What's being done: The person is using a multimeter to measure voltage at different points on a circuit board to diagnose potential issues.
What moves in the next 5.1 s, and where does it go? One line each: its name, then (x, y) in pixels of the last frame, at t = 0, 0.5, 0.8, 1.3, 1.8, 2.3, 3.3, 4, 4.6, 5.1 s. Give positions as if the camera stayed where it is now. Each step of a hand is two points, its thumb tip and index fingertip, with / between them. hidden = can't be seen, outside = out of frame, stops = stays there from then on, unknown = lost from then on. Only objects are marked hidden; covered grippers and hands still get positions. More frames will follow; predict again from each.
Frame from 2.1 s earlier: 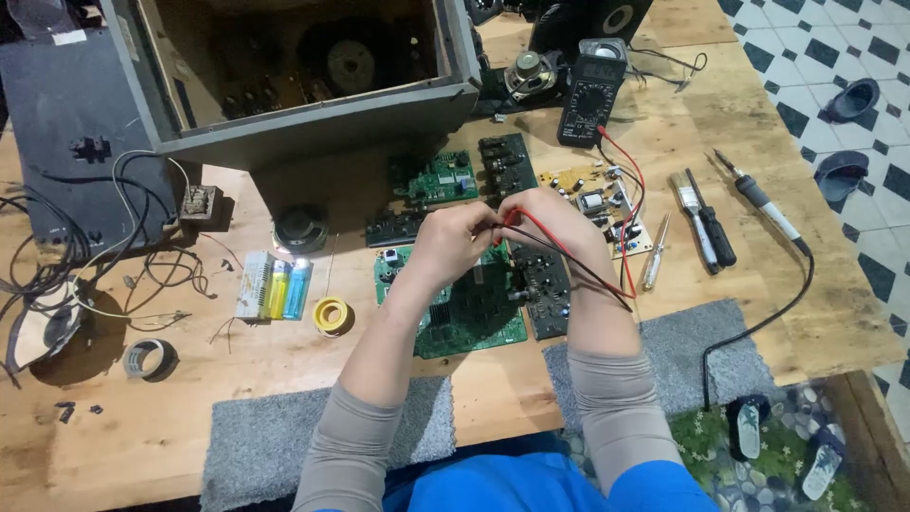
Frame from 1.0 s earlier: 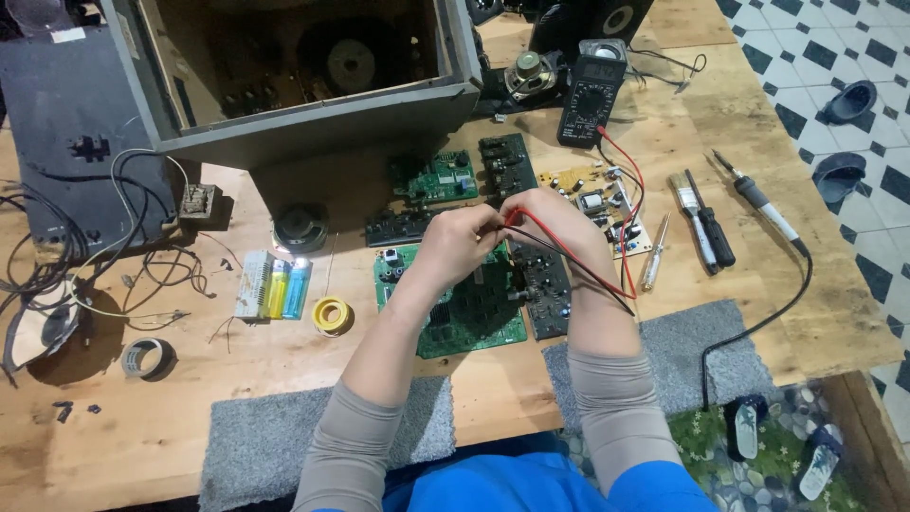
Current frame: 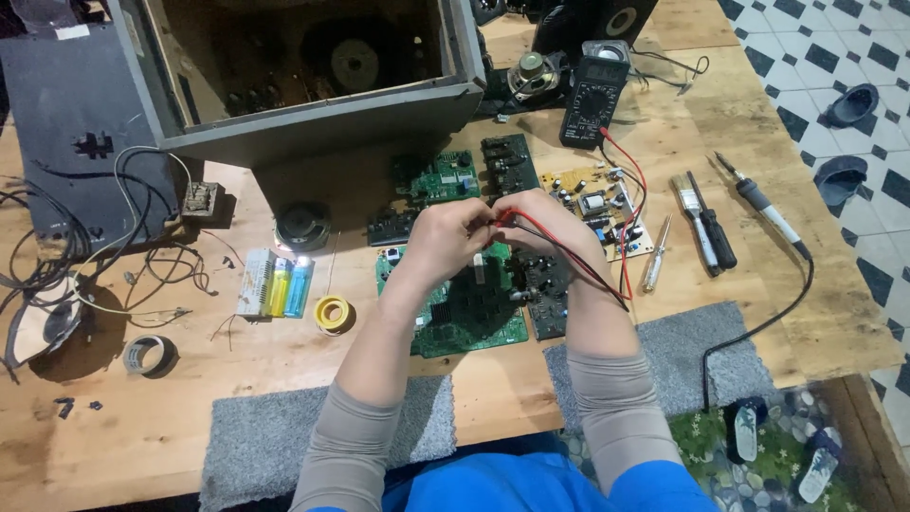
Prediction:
red multimeter probe: (503, 216) (495, 219) (506, 243) (528, 250) (526, 252) stops
black multimeter probe: (483, 226) (478, 228) (476, 227) (496, 244) stops
left hand: (488, 227)/(495, 220) (481, 232)/(488, 223) (479, 231)/(484, 222) (500, 248)/(507, 241) (499, 252)/(504, 243) (502, 252)/(507, 244) (501, 254)/(507, 248) stops
right hand: (492, 238)/(498, 233) (472, 241)/(491, 236) (481, 243)/(485, 247) (511, 250)/(510, 253) (508, 254)/(512, 255) (515, 250)/(518, 252) (508, 257)/(512, 255) (511, 254)/(515, 255) (509, 257)/(511, 260) (503, 261)/(510, 261)

